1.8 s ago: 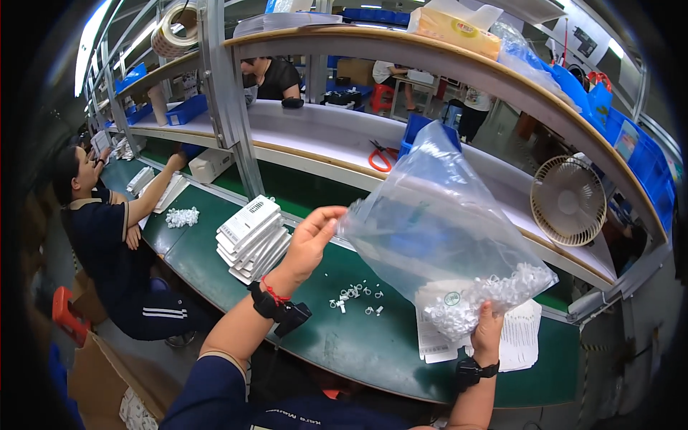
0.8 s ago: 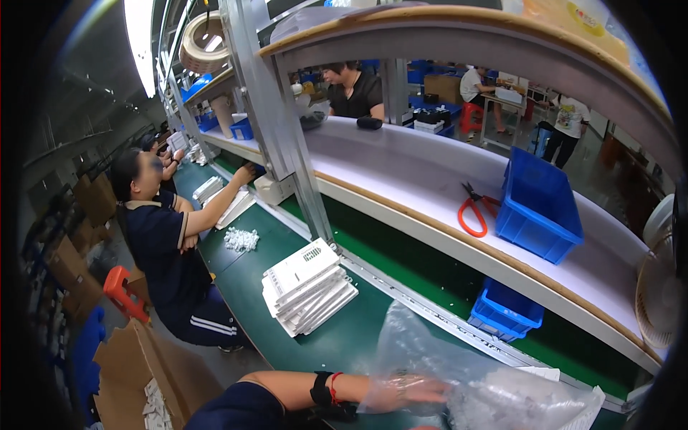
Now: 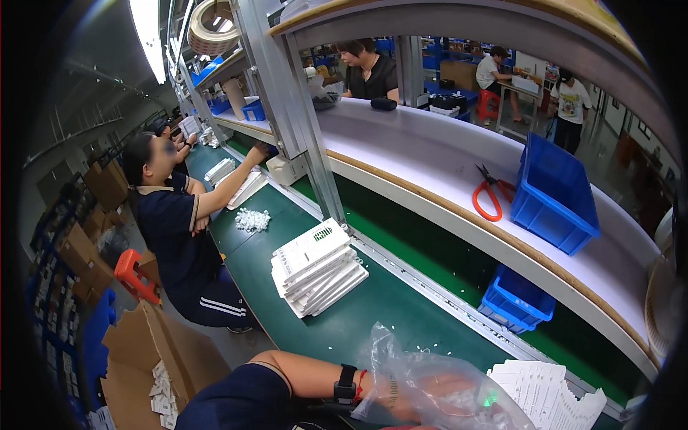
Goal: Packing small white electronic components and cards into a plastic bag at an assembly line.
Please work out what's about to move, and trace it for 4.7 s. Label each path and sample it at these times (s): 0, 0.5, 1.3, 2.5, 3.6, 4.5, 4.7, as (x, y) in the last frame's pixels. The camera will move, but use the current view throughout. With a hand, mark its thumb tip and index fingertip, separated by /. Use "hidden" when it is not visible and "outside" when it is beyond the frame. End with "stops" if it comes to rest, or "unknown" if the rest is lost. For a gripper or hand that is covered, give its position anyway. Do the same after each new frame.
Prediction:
clear plastic bag of white clips: (446, 396) (443, 396) (452, 398) (455, 395) (461, 393) (508, 384) (509, 379)
left hand: (431, 416)/(465, 408) (440, 427)/(477, 409) (436, 421)/(458, 408) (439, 424)/(473, 401) (428, 413)/(448, 404) (428, 375)/(440, 366) (425, 371)/(437, 363)
right hand: outside/(496, 419) outside/(488, 417) (484, 424)/(498, 405) (482, 426)/(501, 405) outside/(504, 415) outside/(550, 418) outside/(565, 418)

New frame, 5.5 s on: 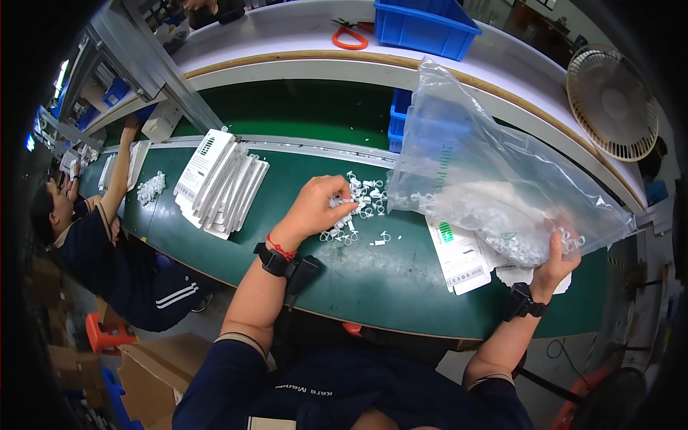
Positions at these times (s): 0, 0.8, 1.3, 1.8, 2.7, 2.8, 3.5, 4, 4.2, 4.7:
clear plastic bag of white clips: (495, 183) (464, 202) (426, 196) (389, 200) (404, 198) (398, 193) (470, 181) (543, 151) (508, 131) (287, 125)
bunch of small white plastic clips: (358, 204) (310, 200) (310, 200) (310, 200) (310, 200) (310, 200) (344, 206) (343, 199) stops
left hand: (357, 207)/(345, 200) (382, 252)/(404, 238) (397, 266)/(416, 239) (404, 268)/(410, 253) (398, 251)/(399, 236) (395, 245)/(396, 230) (379, 221)/(376, 215) (381, 213)/(381, 162) (398, 240)/(398, 153) (256, 175)/(273, 157)
right hand: (554, 234)/(560, 218) (517, 243)/(520, 229) (491, 253)/(498, 236) (503, 272)/(518, 248) (528, 273)/(539, 260) (537, 250)/(551, 238) (566, 237)/(563, 231) (563, 221)/(553, 208) (542, 215)/(529, 200) (422, 212)/(420, 174)

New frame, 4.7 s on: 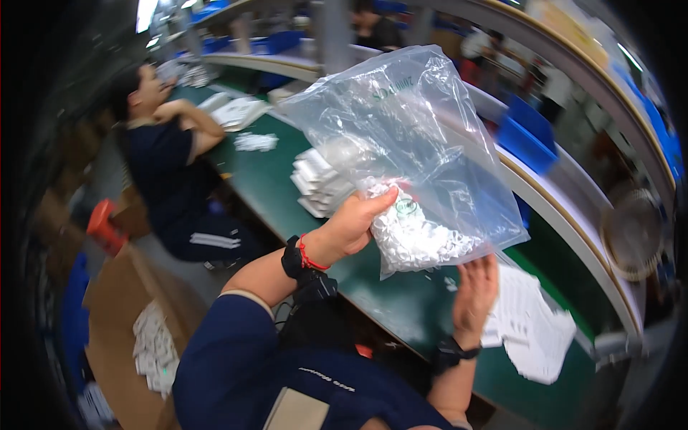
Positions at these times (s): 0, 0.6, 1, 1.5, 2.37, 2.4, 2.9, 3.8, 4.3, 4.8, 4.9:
clear plastic bag of white clips: (409, 167) (214, 115) (228, 133) hidden hidden hidden hidden (222, 43) stops
flat white packaging card with green logo: (485, 307) (485, 307) (485, 307) (485, 307) (485, 307) (485, 307) (483, 301) (462, 292) (449, 295) (442, 300) (441, 301)
left hand: (391, 187)/(405, 183) (209, 123)/(212, 120) (229, 149)/(219, 145) (301, 205)/(308, 183) (429, 276)/(437, 271) (428, 276)/(435, 272) (434, 273)/(445, 270) (443, 274)/(450, 269) (441, 285)/(455, 280) (440, 289)/(451, 283) (440, 288)/(448, 284)
right hand: (477, 269)/(483, 244) (483, 293)/(478, 289) (501, 314)/(498, 311) (451, 302)/(460, 293) (469, 306)/(489, 293) (469, 305)/(489, 292) (465, 311)/(491, 294) (470, 288)/(471, 279) (447, 294)/(448, 288) stops

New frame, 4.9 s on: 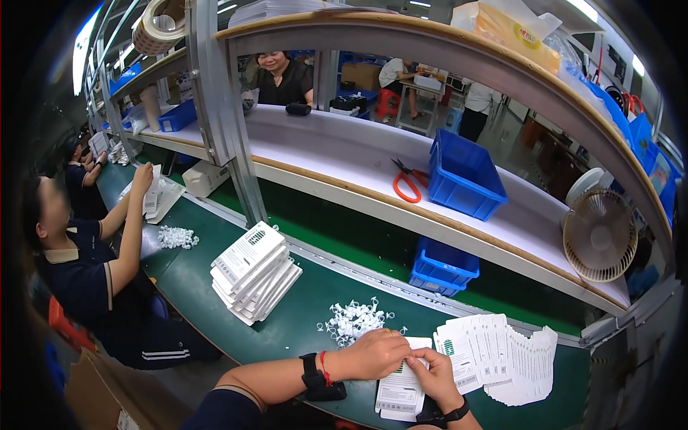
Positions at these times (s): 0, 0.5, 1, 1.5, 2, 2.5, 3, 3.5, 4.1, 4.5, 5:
small blue plastic bin: (445, 263) (445, 263) (445, 263) (445, 263) (445, 263) (445, 263) (445, 263) (453, 256) (461, 256) stops
left hand: (400, 361)/(407, 356) (407, 357)/(410, 349) (422, 357)/(414, 350) (426, 359)/(414, 353) (423, 356)/(413, 353) (404, 360)/(412, 341) (441, 271)/(443, 243) (442, 266)/(440, 257) (443, 256)/(441, 250) stops
right hand: (408, 361)/(407, 358) (414, 358)/(413, 351) (422, 357)/(421, 358) (427, 353)/(425, 353) (429, 362)/(428, 361) (418, 351)/(437, 324) (466, 311)/(467, 301) (455, 294)/(456, 281) (441, 268)/(441, 256) (439, 265)/(440, 257) (448, 268)/(449, 259)

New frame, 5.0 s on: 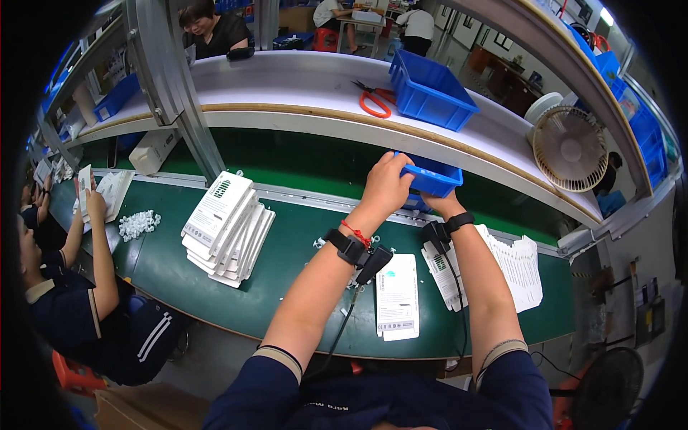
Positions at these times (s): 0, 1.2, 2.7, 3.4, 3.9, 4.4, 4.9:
flat white packaging card with green logo: (397, 297) (397, 297) (408, 277) (403, 275) (406, 278) (406, 289) (398, 291)
left hand: (410, 174)/(409, 167) (410, 189)/(406, 170) (373, 262)/(375, 256) (373, 268)/(375, 261) (375, 249)/(378, 243) (394, 268)/(391, 262) (393, 269)/(396, 260)
right hand: (418, 186)/(417, 177) (452, 171)/(438, 183) (411, 252)/(408, 242) (406, 246)/(400, 240) (411, 250)/(409, 236) (400, 261)/(397, 259) (394, 269)/(391, 262)

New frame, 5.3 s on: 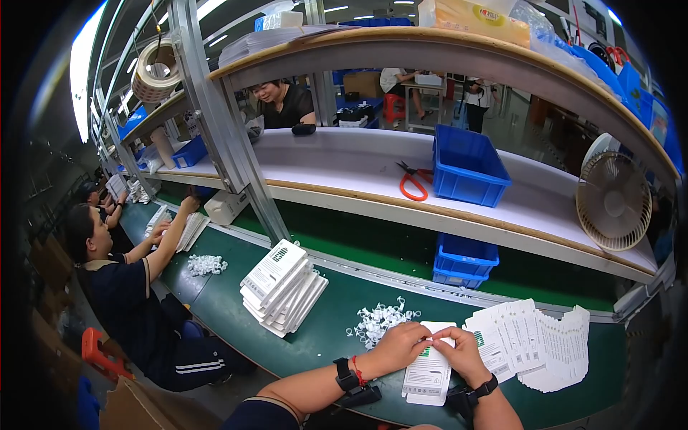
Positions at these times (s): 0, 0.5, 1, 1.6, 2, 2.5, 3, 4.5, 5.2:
left hand: (431, 343)/(428, 338) (430, 346)/(429, 340) (429, 350)/(429, 344) (424, 352)/(425, 346) (426, 352)/(427, 346) (425, 352)/(427, 346) (428, 352)/(429, 347) (424, 348)/(426, 343) (405, 347)/(411, 341)
right hand: (433, 343)/(432, 340) (449, 331)/(456, 327) (587, 362)/(561, 328) (600, 374)/(582, 368) (605, 409)/(615, 343) (604, 409)/(617, 352) (605, 409)/(611, 345) (585, 377)/(541, 379) (555, 396)/(453, 391)

